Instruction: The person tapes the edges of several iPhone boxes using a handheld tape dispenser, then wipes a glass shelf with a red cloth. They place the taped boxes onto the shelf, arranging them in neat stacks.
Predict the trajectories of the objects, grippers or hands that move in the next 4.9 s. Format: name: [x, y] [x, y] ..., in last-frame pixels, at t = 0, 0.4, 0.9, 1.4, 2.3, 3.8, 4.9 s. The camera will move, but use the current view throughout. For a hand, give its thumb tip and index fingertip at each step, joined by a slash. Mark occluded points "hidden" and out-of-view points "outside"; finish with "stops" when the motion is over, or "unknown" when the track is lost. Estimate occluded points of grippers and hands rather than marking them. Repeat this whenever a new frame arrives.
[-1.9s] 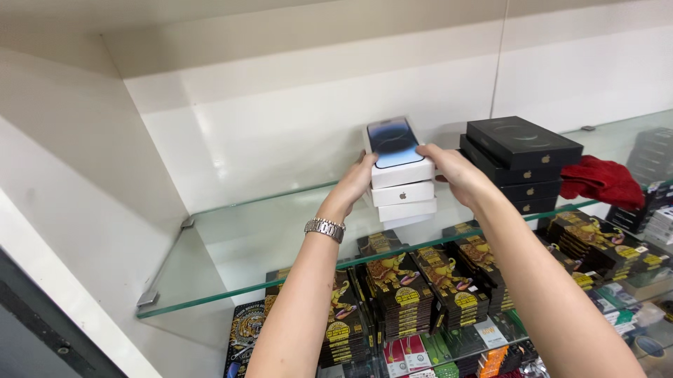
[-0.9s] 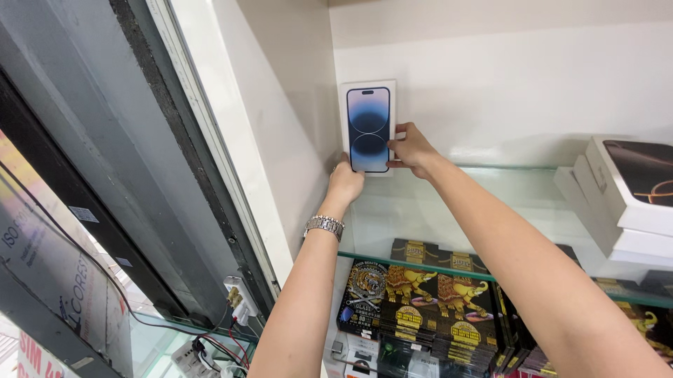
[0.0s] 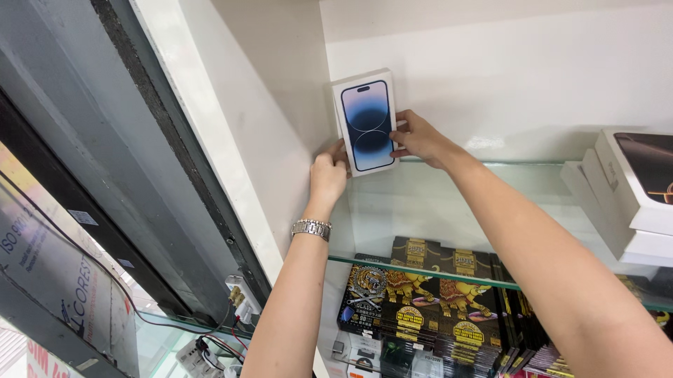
white iPhone box with blue screen picture: [367, 125] [366, 124] [366, 121] [354, 101] stops
black iPhone box: outside outside outside outside outside [441, 100] [439, 83]
left hand: [339, 161]/[342, 140] [344, 160]/[344, 147] [376, 151]/[365, 162] outside outside [405, 150]/[397, 137] [514, 116]/[516, 129]
right hand: [390, 134]/[391, 120] [386, 149]/[396, 134] [405, 168]/[420, 141] outside outside [449, 118]/[455, 112] [550, 98]/[571, 85]

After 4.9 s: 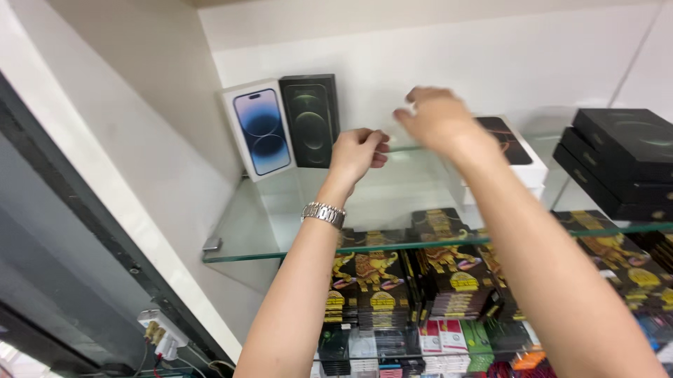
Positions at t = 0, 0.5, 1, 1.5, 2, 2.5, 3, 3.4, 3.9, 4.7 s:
black iPhone box: [310, 121] [310, 121] [310, 121] [310, 121] [310, 121] [310, 121] [310, 121] [281, 113] [275, 125] [285, 131]
white iPhone box with bronze screen picture: [509, 150] [462, 102] [371, 123] [364, 117] [370, 116] [364, 115] [349, 113] [337, 131] stops
left hand: [379, 132]/[386, 142] [437, 114]/[427, 103] [339, 158]/[338, 151] [350, 159]/[349, 159] [341, 162]/[340, 161] [336, 154]/[317, 147] [343, 170]/[339, 162] [320, 155]/[290, 145] [298, 170]/[286, 164] [252, 155]/[236, 148]
right hand: [402, 115]/[417, 103] [486, 105]/[489, 91] [381, 144]/[394, 113] [377, 142]/[388, 120] [388, 133]/[390, 120] [374, 135]/[384, 121] [351, 153]/[370, 128] [301, 78]/[302, 46] [291, 97]/[305, 93] [302, 101]/[305, 86]

